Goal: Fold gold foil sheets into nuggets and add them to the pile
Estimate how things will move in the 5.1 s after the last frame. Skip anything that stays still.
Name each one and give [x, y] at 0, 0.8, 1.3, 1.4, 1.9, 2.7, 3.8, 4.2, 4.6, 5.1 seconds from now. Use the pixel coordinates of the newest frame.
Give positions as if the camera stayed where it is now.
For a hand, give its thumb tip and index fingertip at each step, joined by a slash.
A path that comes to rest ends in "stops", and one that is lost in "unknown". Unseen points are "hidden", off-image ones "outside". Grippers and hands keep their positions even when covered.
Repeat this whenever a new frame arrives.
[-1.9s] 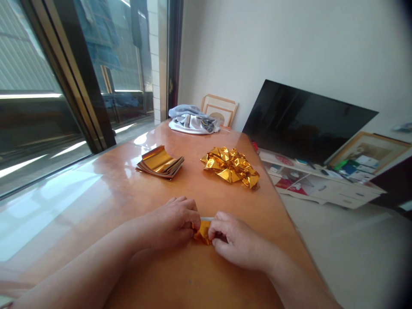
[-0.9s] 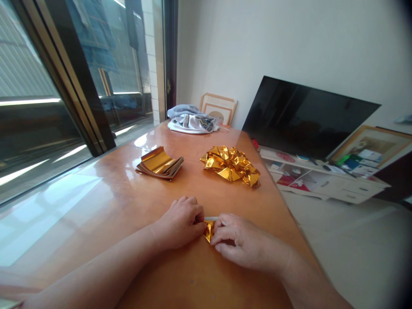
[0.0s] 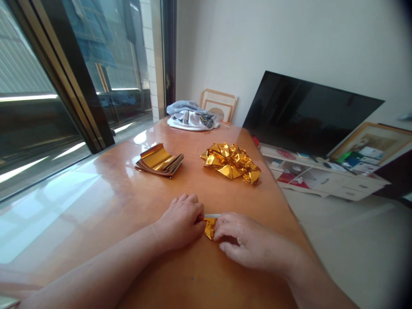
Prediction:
left hand: [202, 222]/[200, 223] [202, 222]/[199, 221] [194, 220]/[195, 217] [192, 219]/[195, 216] [184, 210]/[191, 210] [210, 235]/[212, 246] [207, 231]/[205, 214] [207, 232]/[203, 218] [207, 232]/[203, 220] [200, 221]/[202, 219]
right hand: [226, 245]/[218, 249] [225, 254]/[214, 259] [224, 256]/[217, 260] [224, 256]/[218, 260] [225, 258]/[220, 262] [229, 257]/[226, 261] [220, 223]/[218, 217] [221, 223]/[222, 221] [219, 222]/[220, 221] [217, 222]/[219, 221]

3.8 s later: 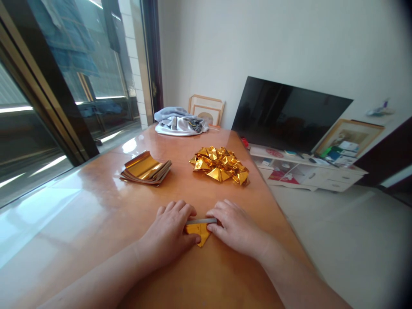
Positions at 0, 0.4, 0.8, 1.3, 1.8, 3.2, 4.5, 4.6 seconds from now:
left hand: [197, 238]/[195, 221] [197, 239]/[193, 225] [197, 239]/[192, 227] [189, 228]/[191, 227] [187, 227]/[190, 227] [191, 235]/[186, 241] [195, 238]/[193, 238] [195, 237]/[193, 237]
right hand: [209, 228]/[208, 223] [211, 228]/[211, 226] [209, 228]/[209, 227] [207, 228]/[208, 227] [209, 227]/[209, 227] [214, 233]/[209, 239] [228, 238]/[222, 235] [229, 231]/[225, 233]

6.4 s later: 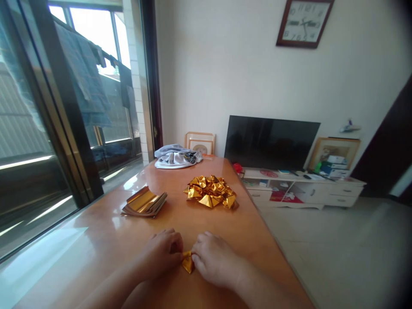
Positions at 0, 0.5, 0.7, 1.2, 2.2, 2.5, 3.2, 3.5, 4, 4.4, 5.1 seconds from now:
folded gold foil sheet: [187, 261] [189, 260] [188, 259] [191, 248] [200, 224] [198, 221] [199, 220] [198, 221] [203, 229] [203, 234] [205, 226]
left hand: [179, 255]/[180, 253] [176, 257]/[179, 253] [177, 258]/[178, 253] [182, 252]/[184, 244] [202, 218]/[202, 223] [198, 215]/[199, 218] [193, 209]/[201, 217] [194, 210]/[200, 219] [201, 218]/[202, 226] [201, 220]/[199, 228] [200, 218]/[198, 222]
right hand: [195, 256]/[197, 261] [198, 252]/[195, 251] [199, 254]/[196, 251] [198, 244]/[196, 248] [206, 220]/[207, 227] [208, 219]/[210, 227] [212, 215]/[211, 227] [213, 216]/[214, 226] [206, 224]/[210, 229] [203, 227]/[206, 233] [206, 221]/[208, 227]

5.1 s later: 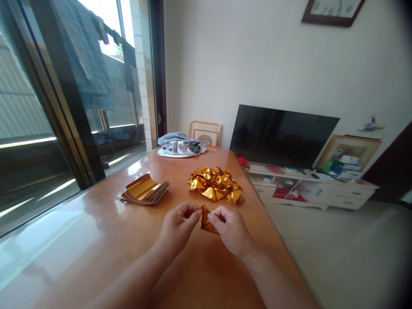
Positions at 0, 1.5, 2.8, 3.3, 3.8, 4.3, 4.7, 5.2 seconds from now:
folded gold foil sheet: [208, 221] [203, 219] [206, 228] [208, 232] [207, 230] [204, 229] [205, 231] [207, 235]
left hand: [203, 212]/[201, 216] [201, 216]/[200, 218] [200, 215]/[202, 214] [200, 218]/[202, 218] [201, 215]/[203, 217] [204, 221]/[201, 223] [206, 219]/[205, 223] [208, 221]/[205, 222]
right hand: [209, 216]/[211, 222] [207, 220]/[206, 226] [207, 220]/[208, 224] [207, 226]/[210, 229] [208, 223]/[210, 227] [203, 223]/[206, 215] [208, 218]/[208, 223] [208, 217]/[209, 222]

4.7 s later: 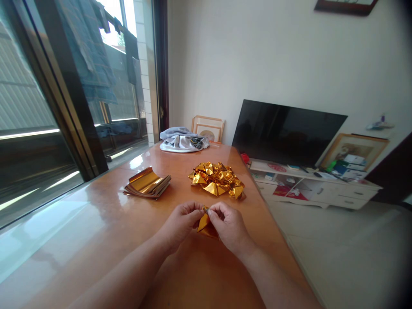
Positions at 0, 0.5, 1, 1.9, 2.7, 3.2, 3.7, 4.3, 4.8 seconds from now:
left hand: [208, 213]/[207, 217] [210, 215]/[206, 216] [209, 212]/[204, 218] [211, 213]/[207, 218] [209, 209]/[204, 214] [208, 211]/[205, 213] [210, 215]/[204, 212] [203, 205]/[203, 215] [211, 210]/[211, 211]

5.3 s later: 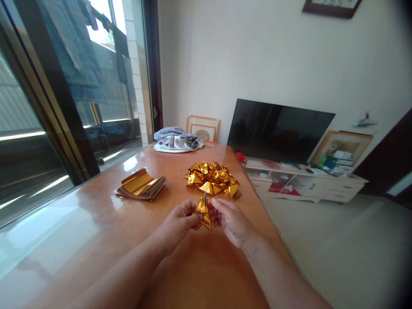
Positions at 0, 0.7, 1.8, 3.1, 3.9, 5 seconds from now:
folded gold foil sheet: [204, 212] [203, 210] [201, 214] [196, 218] [202, 219] [201, 213]
left hand: [207, 216]/[202, 214] [200, 205]/[201, 210] [204, 207]/[201, 212] [198, 203]/[195, 211] [200, 203]/[197, 206] [202, 208]/[200, 214]
right hand: [214, 200]/[209, 209] [207, 209]/[206, 213] [204, 211]/[207, 219] [199, 216]/[205, 224] [202, 210]/[208, 219] [203, 214]/[205, 223]

